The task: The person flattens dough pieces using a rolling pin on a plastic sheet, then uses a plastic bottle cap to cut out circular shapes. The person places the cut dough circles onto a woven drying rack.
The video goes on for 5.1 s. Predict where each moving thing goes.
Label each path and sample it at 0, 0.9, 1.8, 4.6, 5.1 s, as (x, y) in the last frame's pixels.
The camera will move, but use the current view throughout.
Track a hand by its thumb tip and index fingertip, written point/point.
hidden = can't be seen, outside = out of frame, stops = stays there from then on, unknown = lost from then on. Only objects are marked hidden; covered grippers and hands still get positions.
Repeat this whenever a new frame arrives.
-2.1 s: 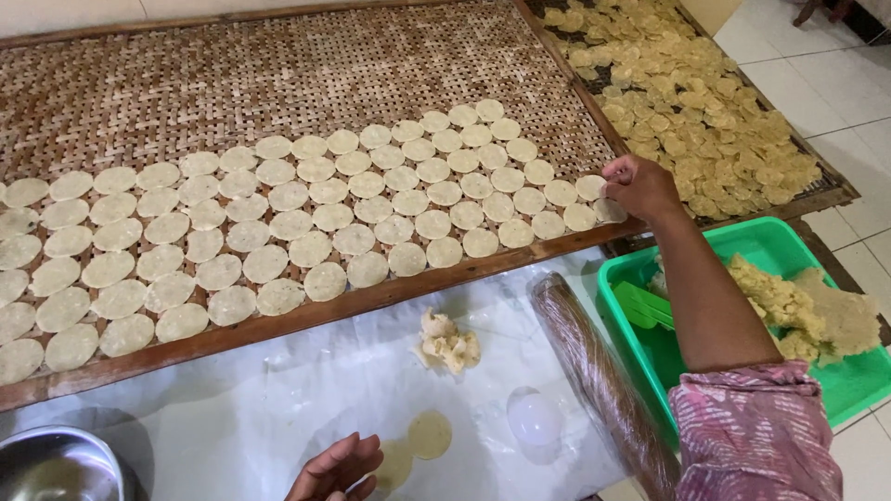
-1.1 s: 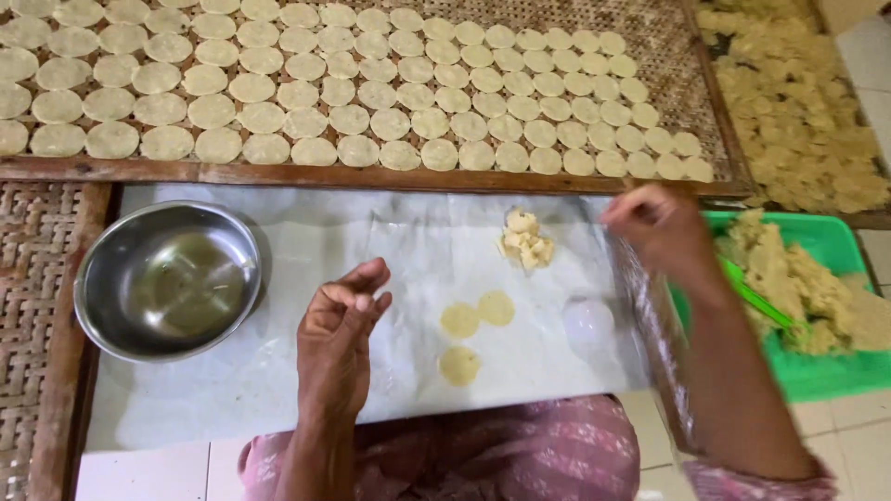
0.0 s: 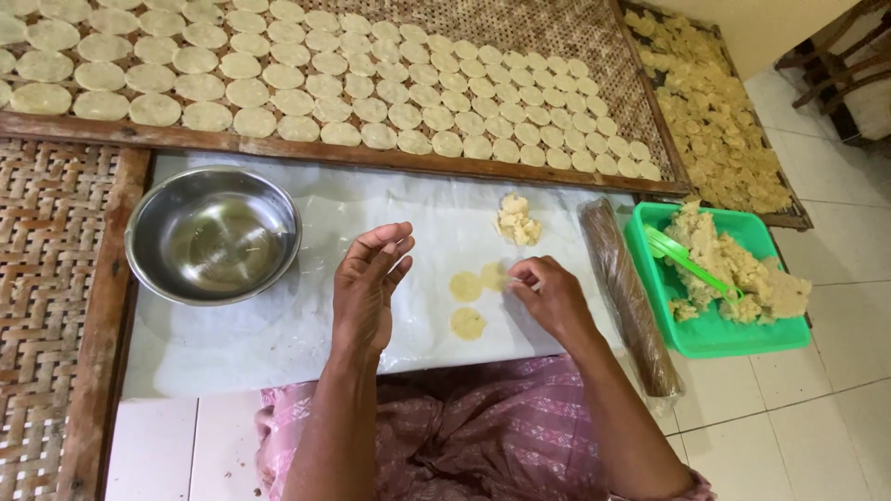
thin round dough circle: (494, 276) (493, 269) (480, 278) (644, 126) (641, 126)
left hand: (393, 244)/(395, 232) (401, 245)/(404, 234) (445, 266)/(462, 255) unknown
right hand: (512, 286)/(512, 274) (490, 290)/(494, 280) (501, 276)/(491, 263) (646, 133)/(650, 125) (644, 136)/(646, 132)

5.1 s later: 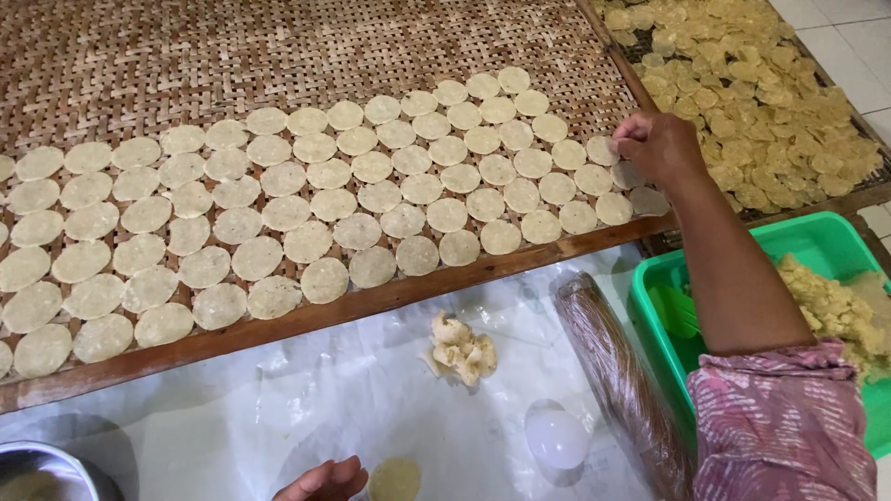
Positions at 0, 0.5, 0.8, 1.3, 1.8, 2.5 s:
right hand: (617, 148)/(618, 142) (627, 137)/(624, 139) (617, 210)/(634, 210) (456, 467)/(451, 459) outside/(413, 481) (439, 486)/(435, 452)

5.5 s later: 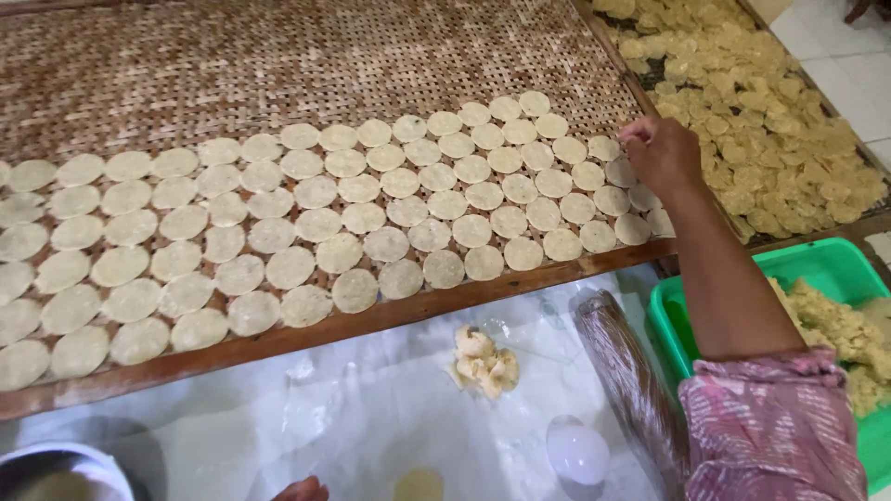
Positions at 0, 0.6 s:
left hand: (261, 496)/(264, 489) (330, 464)/(329, 469)
right hand: (625, 143)/(626, 142) (482, 395)/(486, 388)

